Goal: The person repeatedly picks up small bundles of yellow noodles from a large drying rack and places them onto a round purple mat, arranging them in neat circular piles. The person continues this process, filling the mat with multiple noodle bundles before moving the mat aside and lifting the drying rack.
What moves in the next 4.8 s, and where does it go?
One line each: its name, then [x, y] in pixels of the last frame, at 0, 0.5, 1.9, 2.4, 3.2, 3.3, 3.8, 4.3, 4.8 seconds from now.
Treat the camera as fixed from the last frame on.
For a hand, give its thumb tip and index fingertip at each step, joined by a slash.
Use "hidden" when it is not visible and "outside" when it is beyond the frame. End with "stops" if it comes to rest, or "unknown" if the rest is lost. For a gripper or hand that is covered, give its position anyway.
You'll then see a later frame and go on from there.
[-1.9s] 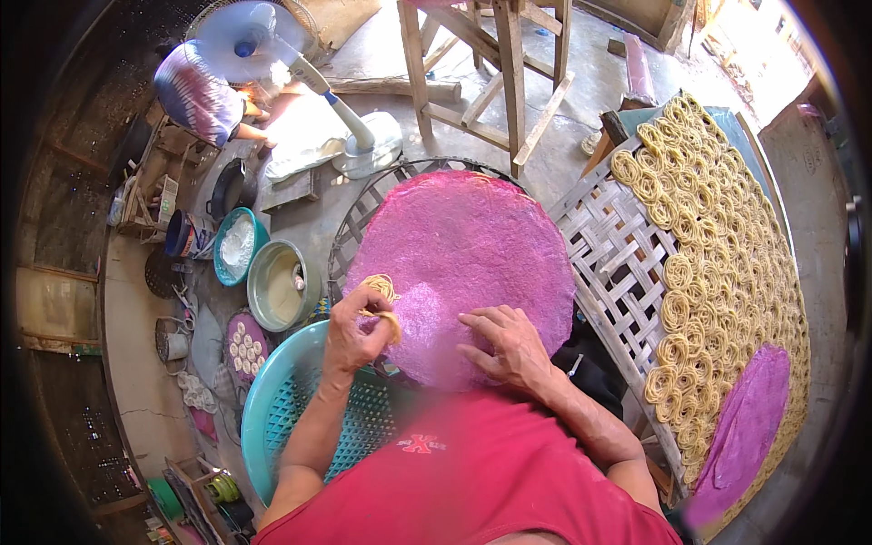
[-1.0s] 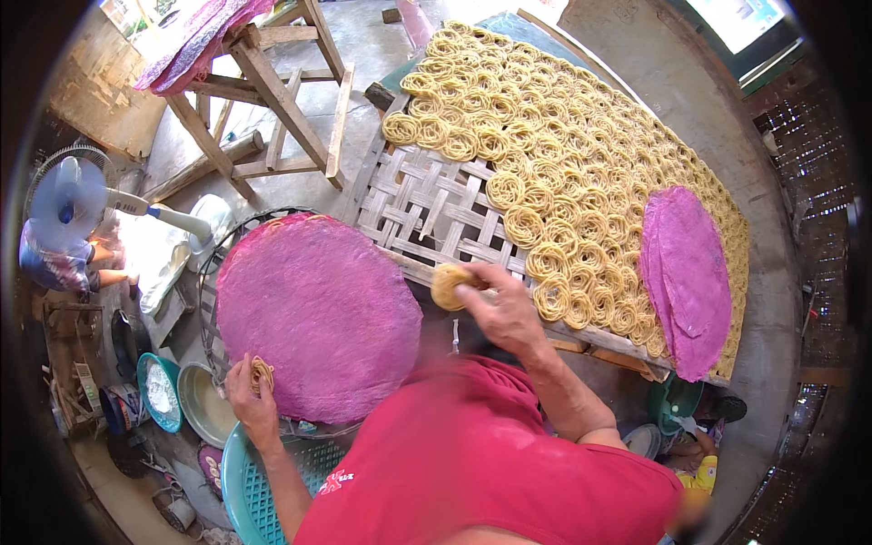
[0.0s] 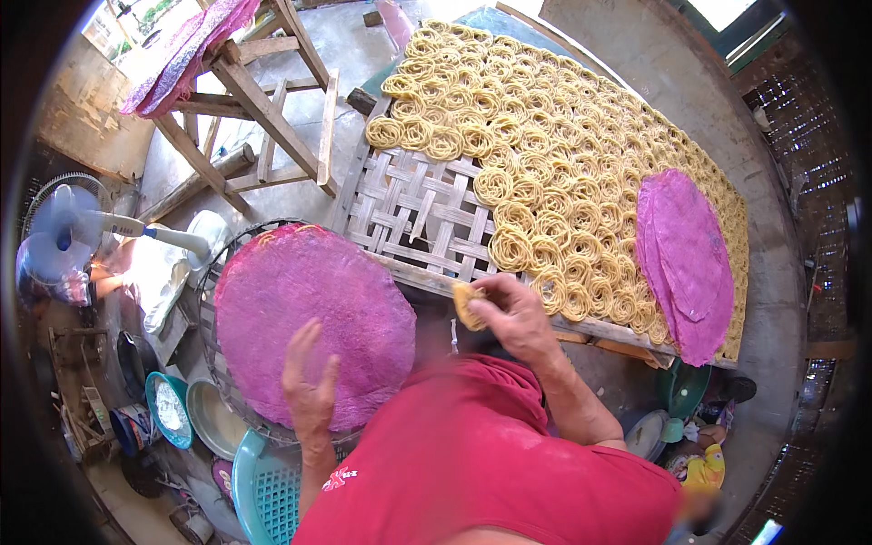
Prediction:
purple round mat: [315, 327] [315, 327] [686, 181] [683, 253] stops
yellow noodle nest: [469, 305] [514, 283] stops
yellow noodle nest: hidden hidden [389, 322] [389, 322] [408, 278] [439, 223] hidden hidden hidden
yellow noodle nest: hidden hidden [309, 289] [309, 289] [310, 291] [315, 290] [365, 273] [457, 200] [461, 196]
yellow noodle nest: hidden hidden [351, 283] [351, 283] [351, 283] [351, 283] [352, 281] [352, 280] [417, 285]
left hand: [332, 360]/[317, 328] [244, 382]/[216, 375] [240, 382]/[235, 384] [253, 391]/[229, 386] [307, 293]/[293, 285] [312, 294]/[298, 285] [364, 266]/[350, 249] [343, 293]/[330, 281] [371, 282]/[360, 258]
right hand: [471, 306]/[469, 293] [507, 290]/[517, 272] [708, 280]/[702, 283] [589, 252]/[598, 234] [423, 275]/[416, 261] [448, 223]/[442, 212] [431, 224]/[427, 190] [460, 199]/[463, 182] [422, 280]/[419, 264]

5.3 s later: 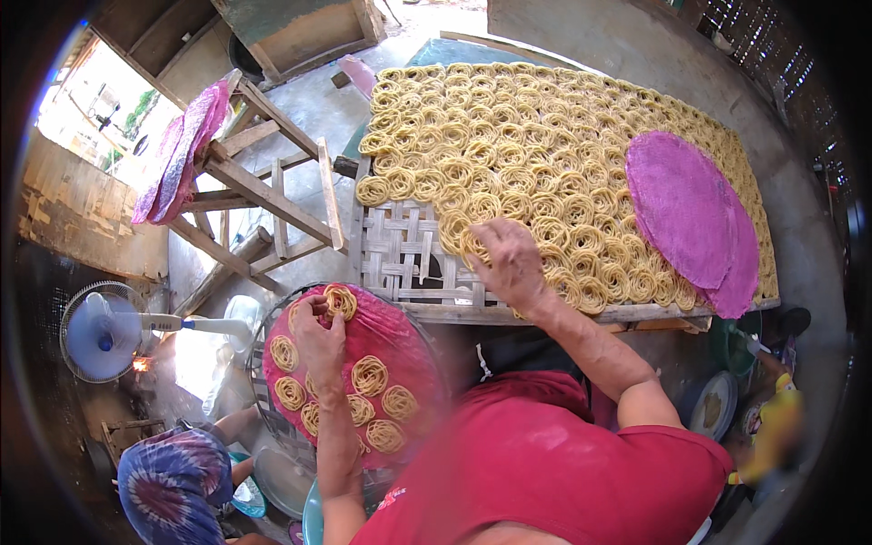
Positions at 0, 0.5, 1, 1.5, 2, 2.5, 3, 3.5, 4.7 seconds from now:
yellow noodle nest: [339, 302] [452, 321] [487, 286] hidden hidden hidden hidden hidden hidden
yellow noodle nest: [369, 375] [369, 375] [370, 385] [443, 284] [452, 260] [452, 260] [452, 260] [452, 260] hidden
yellow noodle nest: [399, 402] [399, 402] [399, 402] [399, 402] [429, 350] [457, 297] stops
yellow noodle nest: [313, 383] [313, 383] [313, 383] [313, 383] [313, 383] [320, 380] [369, 365] [423, 215] [426, 210]
yellow noodle nest: [300, 317] [300, 317] [300, 317] [300, 317] [300, 317] [300, 317] [300, 317] [304, 317] [423, 245]
left hand: [337, 314]/[323, 301] [393, 354]/[375, 322] [385, 379]/[373, 370] [396, 399]/[386, 375] [414, 410]/[403, 397] [329, 396]/[309, 376] [367, 375]/[350, 350] [311, 323]/[297, 317] [291, 354]/[275, 354]
right hand: [469, 263]/[468, 234] [452, 323]/[451, 306] [471, 302]/[474, 274] [444, 283]/[444, 274] [429, 381]/[416, 345] [455, 288]/[457, 281] [400, 360]/[389, 333] [425, 209]/[426, 199] [423, 242]/[426, 228]

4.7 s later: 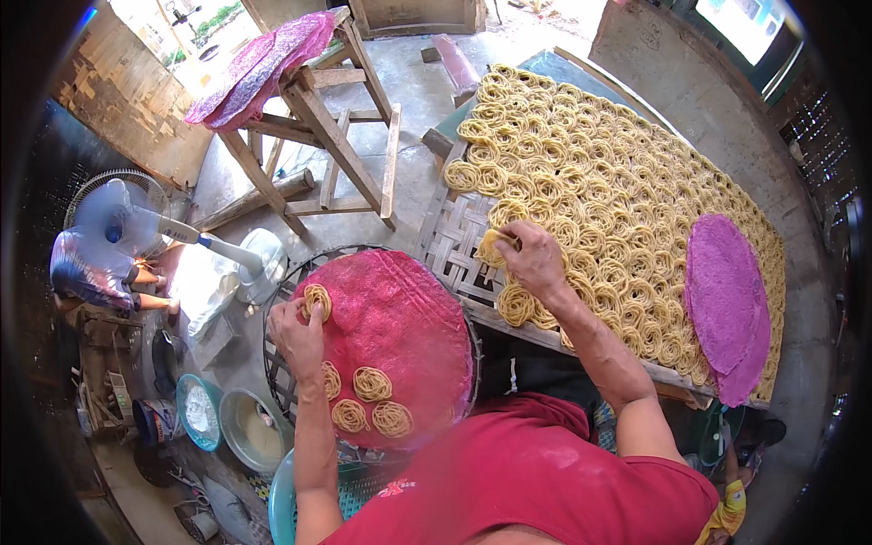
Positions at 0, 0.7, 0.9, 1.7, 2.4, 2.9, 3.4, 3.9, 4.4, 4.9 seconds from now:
yellow noodle nest: [315, 301] [422, 296] [457, 230] [479, 207] [479, 207] hidden hidden hidden hidden hidden
yellow noodle nest: [305, 347] [305, 347] [313, 346] [418, 293] [449, 203] [449, 203] [449, 203] hidden hidden hidden
yellow noodle nest: [372, 384] [372, 384] [372, 384] [372, 384] [389, 411] [469, 237] [467, 238] hidden hidden hidden
yellow noodle nest: [328, 380] [328, 380] [328, 380] [328, 380] [328, 380] [328, 378] [408, 359] [442, 229] stops
yellow noodle nest: [350, 416] [350, 416] [350, 416] [350, 416] [350, 416] [350, 416] [350, 416] [359, 418] [446, 341] [492, 281]
left hand: [316, 309]/[300, 304] [380, 337]/[369, 314] [310, 343]/[305, 320] [389, 372]/[378, 343] [418, 405]/[401, 383] [324, 392]/[311, 379] [405, 406]/[392, 383] [354, 426]/[344, 413] [414, 419]/[399, 389] [399, 430]/[388, 420]
right hand: [496, 244]/[502, 231] [423, 282]/[423, 279] [460, 224]/[461, 218] [417, 281]/[413, 279] [413, 362]/[420, 371] [473, 236]/[475, 218] [406, 348]/[404, 351] [447, 224]/[451, 204] [446, 337]/[441, 330] [491, 279]/[498, 262]

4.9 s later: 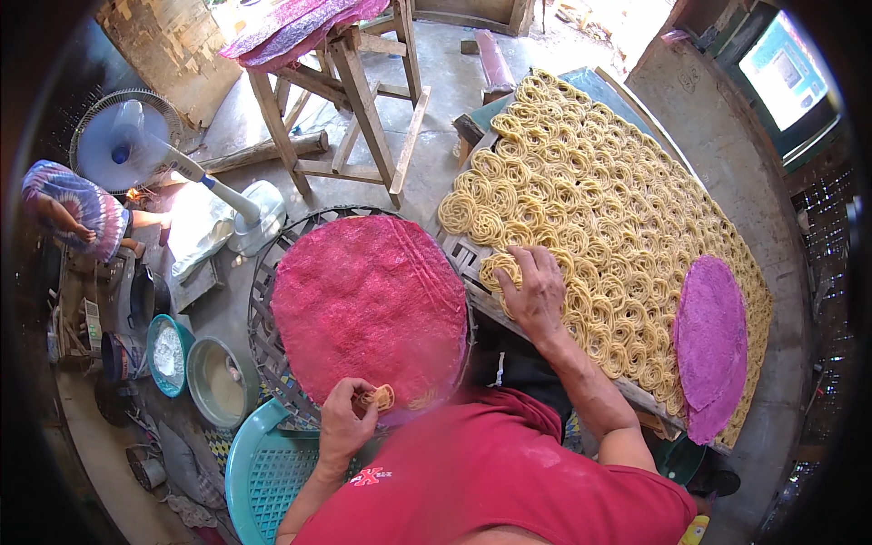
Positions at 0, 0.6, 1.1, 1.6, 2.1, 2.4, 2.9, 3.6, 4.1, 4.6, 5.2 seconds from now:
red round mat: [369, 313] [369, 313] [369, 313] [364, 314] [350, 330] [359, 342] [423, 399] [669, 334] [695, 385] [691, 400] [684, 412]
round woven tray with purple liner: [361, 317] [361, 317] [361, 317] [360, 319] [359, 318] [355, 317] [360, 314] [347, 313] [338, 311] [345, 316] [354, 323]
yellow noodle nest: [380, 398] [469, 257] stops
left hand: [376, 404]/[366, 392] [363, 359]/[345, 329] [275, 355]/[236, 352] [271, 348]/[248, 347] [274, 348]/[246, 345] [286, 329]/[260, 319] [309, 321]/[288, 296] [256, 330]/[228, 331] [252, 320]/[236, 317] unknown
right hand: [498, 269]/[507, 254] [478, 258]/[479, 239] [434, 275]/[449, 235] [416, 242]/[418, 233] [384, 330]/[377, 317] [406, 396]/[386, 379] [503, 322]/[495, 322] [737, 325]/[729, 307] [758, 397]/[753, 391] [699, 341]/[709, 345] [713, 323]/[712, 318]

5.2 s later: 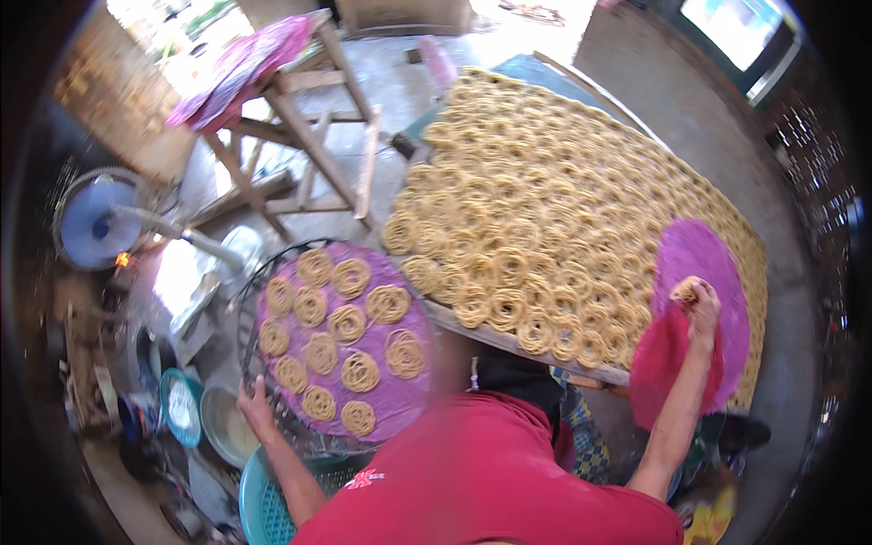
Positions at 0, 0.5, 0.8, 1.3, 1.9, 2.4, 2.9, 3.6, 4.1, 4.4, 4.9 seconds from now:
purple round mat: [703, 272] [703, 272] [703, 272] [703, 272] [703, 272] [703, 272] [703, 272] [703, 272] [703, 272] [703, 272] [755, 364]
red round mat: [670, 368] [670, 368] [670, 368] [670, 368] [670, 368] [677, 389] [688, 387] [692, 340] [693, 341] [696, 343] [694, 426]
round woven tray with purple liner: [338, 347] [304, 339] [259, 337] [286, 302] [218, 88] [234, 80] stops
yellow noodle nest: [685, 292] [461, 252] [394, 267] [385, 280] [371, 301] stops
left hand: [259, 377]/[248, 374] [215, 396]/[214, 393] [194, 424]/[198, 420] [207, 385]/[214, 374] [188, 134]/[197, 142] [208, 161]/[214, 168] [239, 282]/[239, 273] [289, 295]/[284, 280] [292, 312]/[235, 219] [211, 497]/[85, 143] [389, 337]/[393, 314]
right hand: [696, 283]/[694, 279] [470, 248]/[467, 244] [399, 256]/[396, 250] [488, 314]/[448, 311] [573, 367]/[564, 354] [642, 351]/[669, 354] [693, 333]/[684, 340] [656, 303]/[673, 299] [658, 307]/[664, 307] [670, 302]/[672, 304] [756, 394]/[758, 387]

